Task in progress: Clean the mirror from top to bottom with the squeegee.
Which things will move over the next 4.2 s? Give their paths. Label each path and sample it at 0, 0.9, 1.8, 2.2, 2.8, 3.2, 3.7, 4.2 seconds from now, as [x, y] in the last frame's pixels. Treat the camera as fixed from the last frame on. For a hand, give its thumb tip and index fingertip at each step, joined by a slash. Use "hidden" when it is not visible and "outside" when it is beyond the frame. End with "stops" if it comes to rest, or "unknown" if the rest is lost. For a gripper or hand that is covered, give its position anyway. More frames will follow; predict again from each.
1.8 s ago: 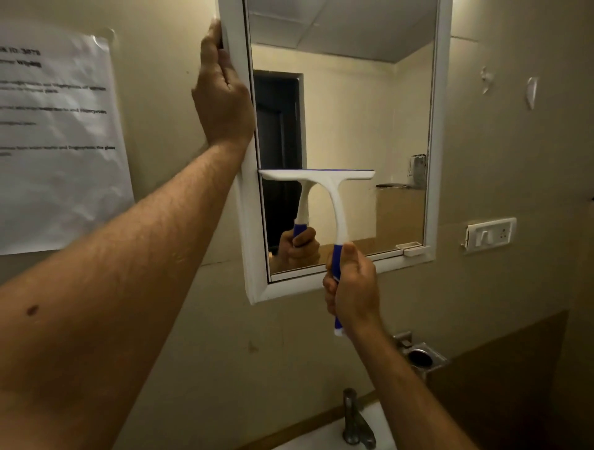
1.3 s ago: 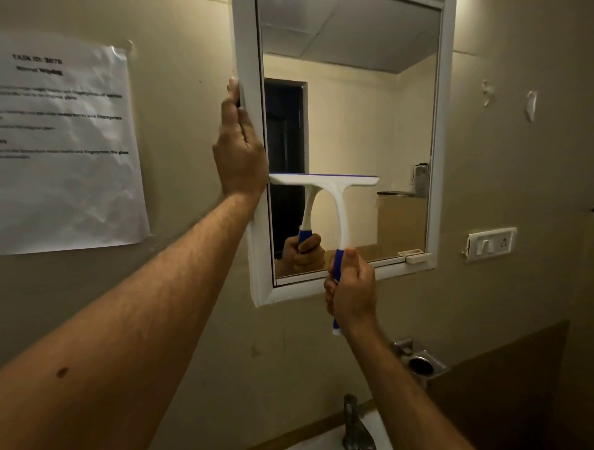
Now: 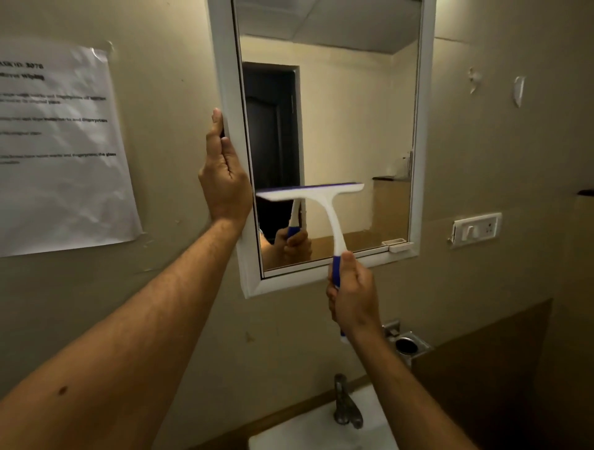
white squeegee with blue grip: [336, 230] [331, 278] [333, 263] [334, 288] [334, 280] [342, 254] [367, 220] [391, 206]
left hand: [224, 145]/[213, 120] [229, 171]/[219, 149] [228, 170]/[218, 145] [228, 171]/[218, 145] [229, 174]/[221, 153] [234, 175]/[228, 152] [229, 172]/[222, 149] [223, 163]/[215, 136]
right hand: [345, 253]/[327, 274] [337, 302]/[325, 320] [341, 285]/[324, 301] [342, 311]/[328, 330] [341, 304]/[331, 322] [349, 275]/[330, 292] [373, 237]/[350, 256] [404, 220]/[381, 241]

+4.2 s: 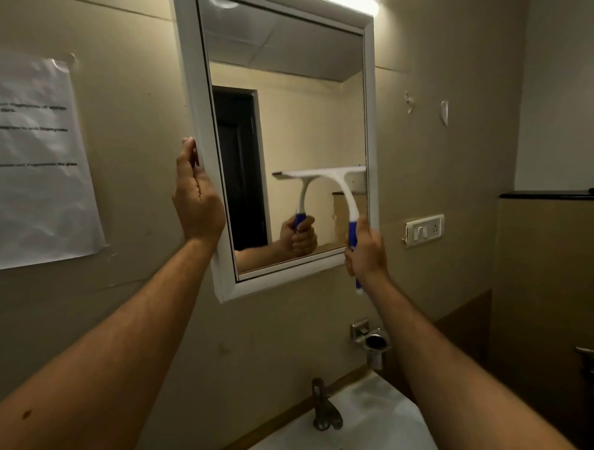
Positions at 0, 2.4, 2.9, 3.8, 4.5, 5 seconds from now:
white squeegee with blue grip: [352, 204] [355, 151] [352, 75] [354, 137] [361, 179] [358, 210]
left hand: [195, 170]/[186, 144] [327, 164]/[309, 191] [317, 113]/[308, 123] [321, 152]/[317, 178] [318, 185]/[310, 208] [205, 144]/[199, 116]
right hand: [364, 216]/[346, 237] [364, 153]/[346, 185] [366, 76]/[344, 112] [363, 140]/[344, 172] [371, 182]/[350, 212] [367, 216]/[349, 240]

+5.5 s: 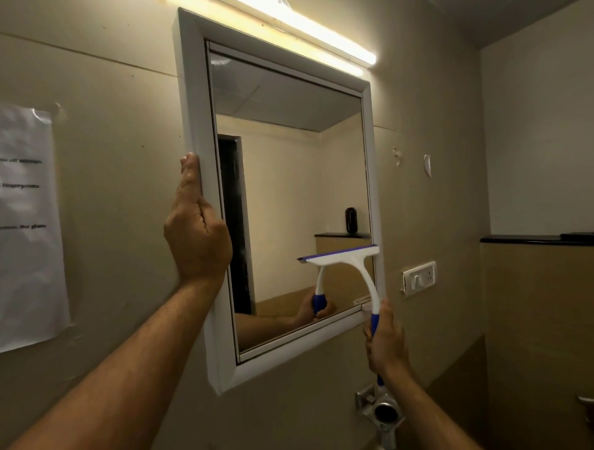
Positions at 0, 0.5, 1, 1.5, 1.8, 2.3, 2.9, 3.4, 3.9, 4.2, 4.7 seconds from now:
white squeegee with blue grip: [373, 290] [371, 296] [371, 290] [366, 277] [369, 306] [372, 301] [370, 306] [366, 290] [371, 300] [372, 333] [373, 322]
left hand: [194, 195]/[183, 157] [195, 197]/[186, 156] [196, 198]/[185, 157] [194, 199]/[184, 157] [193, 199]/[185, 159] [195, 196]/[186, 157] [193, 198]/[185, 157] [194, 197]/[186, 157] [192, 198]/[185, 159] [194, 215]/[186, 177] [199, 244]/[188, 206]
right hand: [385, 300]/[363, 324] [382, 307]/[363, 327] [383, 299]/[361, 322] [379, 286]/[359, 308] [382, 316]/[365, 335] [379, 316]/[374, 315] [372, 324]/[373, 320] [381, 298]/[361, 318] [385, 308]/[365, 336] [381, 347]/[372, 357] [384, 334]/[376, 346]

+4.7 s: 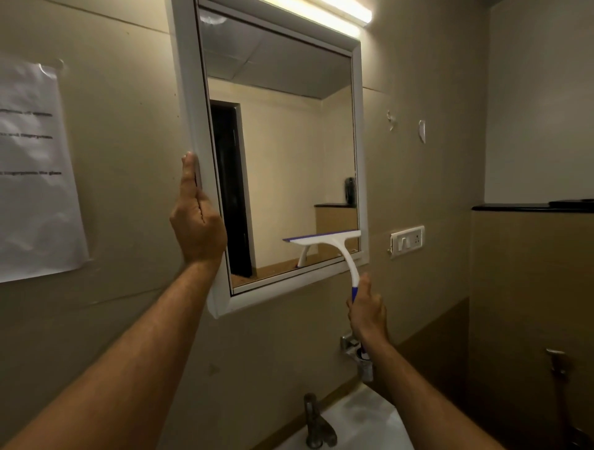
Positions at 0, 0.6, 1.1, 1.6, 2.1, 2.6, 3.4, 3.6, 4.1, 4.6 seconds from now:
white squeegee with blue grip: [353, 268] [349, 271] [343, 256] [310, 252] [323, 262] [320, 295] [306, 281] [312, 308] [329, 296] [342, 262]
right hand: [360, 277]/[355, 289] [361, 276]/[346, 298] [358, 262]/[337, 288] [324, 261]/[307, 287] [339, 273]/[324, 300] [335, 305]/[317, 334] [321, 292]/[306, 320] [325, 320]/[311, 346] [340, 308]/[329, 328] [353, 271]/[341, 288]

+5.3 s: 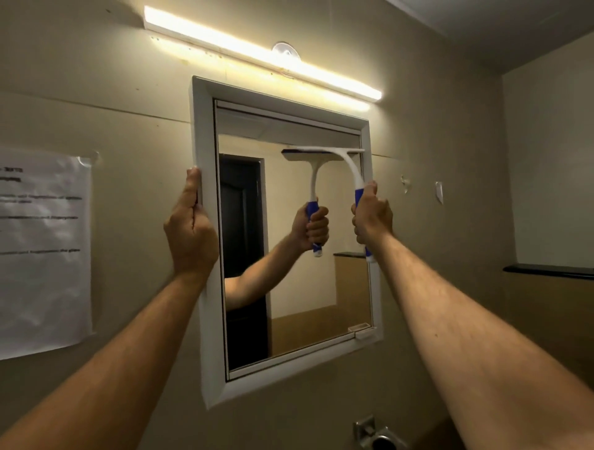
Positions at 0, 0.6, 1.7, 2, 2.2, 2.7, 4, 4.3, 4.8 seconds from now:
white squeegee with blue grip: [356, 174] [357, 190] [364, 338] [365, 345] [366, 355] [363, 372] [326, 378] [323, 383] [318, 394]
left hand: [278, 201]/[306, 232] [262, 220]/[284, 212] [201, 256]/[194, 224] [199, 260]/[192, 228] [198, 260]/[193, 229] [198, 261]/[193, 229] [193, 267]/[194, 230] [194, 267]/[194, 230] [195, 272]/[195, 233]
right hand: [372, 178]/[349, 206] [370, 196]/[352, 220] [374, 354]/[363, 366] [373, 363]/[364, 375] [376, 373]/[367, 384] [369, 392]/[361, 401] [336, 397]/[327, 415] [328, 408]/[326, 418] [326, 422]/[322, 427]

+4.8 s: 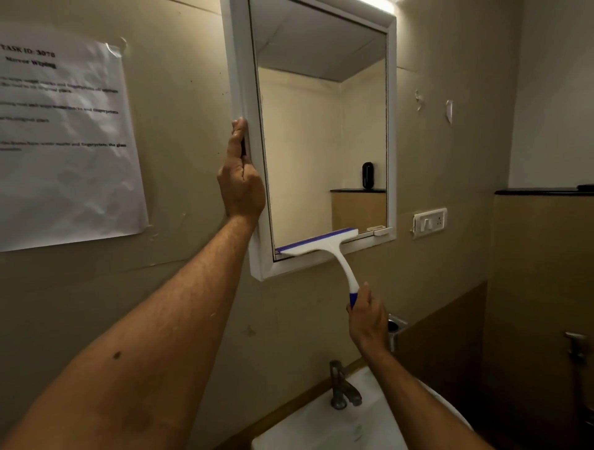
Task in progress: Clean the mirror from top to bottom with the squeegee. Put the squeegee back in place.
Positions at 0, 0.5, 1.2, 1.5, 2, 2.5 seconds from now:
white squeegee with blue grip: [349, 272] [349, 272] [337, 318] [286, 445] outside outside
left hand: [242, 164]/[239, 126] [240, 185]/[242, 151] [182, 346]/[176, 303] outside outside outside
right hand: [356, 291]/[354, 294] [353, 291]/[354, 298] [355, 325]/[336, 363] outside outside outside

